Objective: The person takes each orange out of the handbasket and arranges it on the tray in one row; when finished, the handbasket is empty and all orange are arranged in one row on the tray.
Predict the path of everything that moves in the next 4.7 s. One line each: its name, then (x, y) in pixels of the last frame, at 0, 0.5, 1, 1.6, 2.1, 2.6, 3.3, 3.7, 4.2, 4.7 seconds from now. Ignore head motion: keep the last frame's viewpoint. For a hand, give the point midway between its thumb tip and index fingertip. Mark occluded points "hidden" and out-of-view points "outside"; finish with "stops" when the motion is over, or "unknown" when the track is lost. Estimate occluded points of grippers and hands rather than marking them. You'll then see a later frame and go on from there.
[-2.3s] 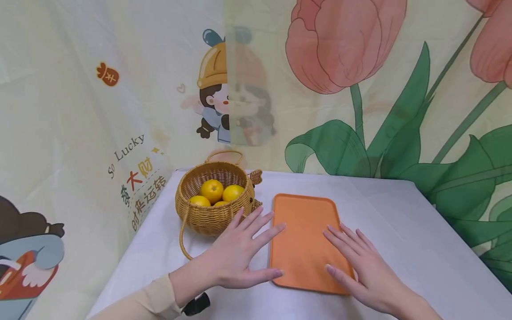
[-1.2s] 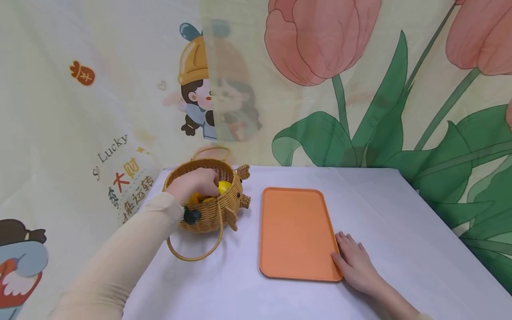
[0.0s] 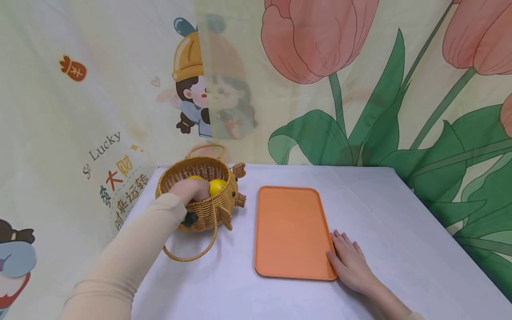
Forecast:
orange: hidden (207, 187) (222, 164) (282, 183) (295, 195) (302, 197) (301, 196) (300, 194) (299, 189) (299, 189)
left hand: (205, 201) (203, 192) (223, 165) (281, 188) (294, 197) (301, 198) (298, 198) (297, 197) (292, 190) (271, 176)

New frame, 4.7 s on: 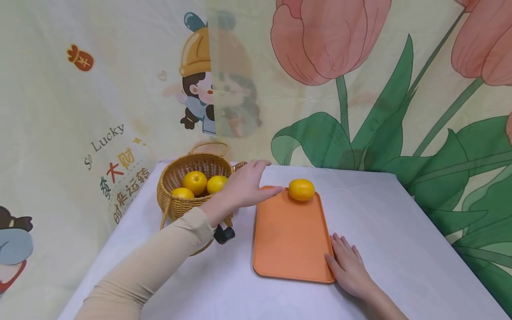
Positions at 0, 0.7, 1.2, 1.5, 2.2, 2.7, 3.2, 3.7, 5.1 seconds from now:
orange: (218, 184) (218, 184) (218, 184) (218, 184) hidden hidden (218, 181) (216, 165) (306, 212)
left hand: (275, 176) (219, 170) (217, 184) (216, 186) (221, 179) (220, 183) (214, 182) (221, 161) (305, 214)

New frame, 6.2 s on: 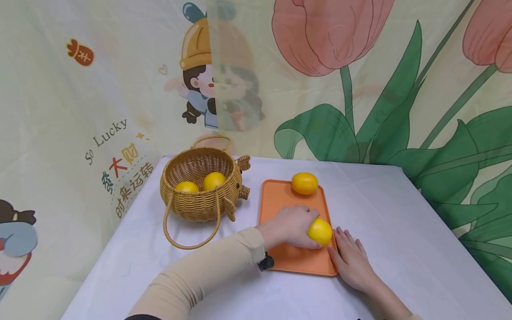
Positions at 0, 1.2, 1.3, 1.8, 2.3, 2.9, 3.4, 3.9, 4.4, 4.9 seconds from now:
orange: (214, 182) (214, 182) (214, 182) (214, 182) (214, 182) (214, 182) (215, 181) (214, 180) (211, 169) (214, 152)
left hand: (318, 232) (319, 234) (319, 232) (293, 204) (246, 160) (216, 167) (219, 184) (218, 182) (215, 168) (219, 150)

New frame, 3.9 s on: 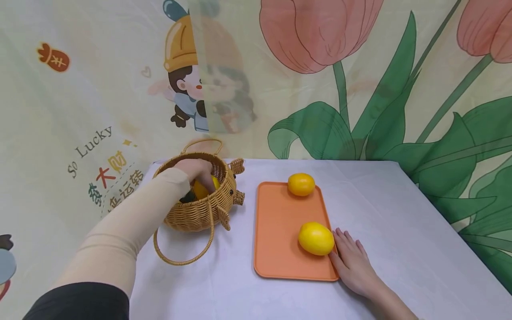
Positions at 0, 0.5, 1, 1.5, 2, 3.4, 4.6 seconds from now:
orange: (206, 187) (201, 176) (204, 158) (240, 157) (266, 170) (275, 187) (273, 187)
left hand: (210, 188) (207, 174) (210, 155) (243, 159) (268, 171) (275, 188) (274, 184)

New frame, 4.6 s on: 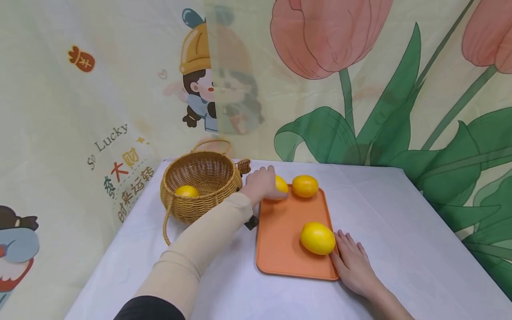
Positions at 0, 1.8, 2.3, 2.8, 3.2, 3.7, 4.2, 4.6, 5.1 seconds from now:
orange: (186, 192) (186, 192) (190, 188) (193, 184) (196, 181) (209, 167) (230, 168) (245, 174) (261, 196)
left hand: (279, 184) (197, 185) unknown

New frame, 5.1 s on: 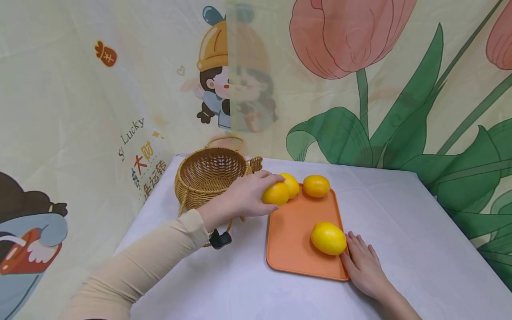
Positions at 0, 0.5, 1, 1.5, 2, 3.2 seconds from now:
orange: (275, 194) (286, 219) (288, 230) (288, 232) (287, 234) (293, 242)
left hand: (280, 195) (291, 220) (294, 230) (291, 232) (292, 236) (295, 243)

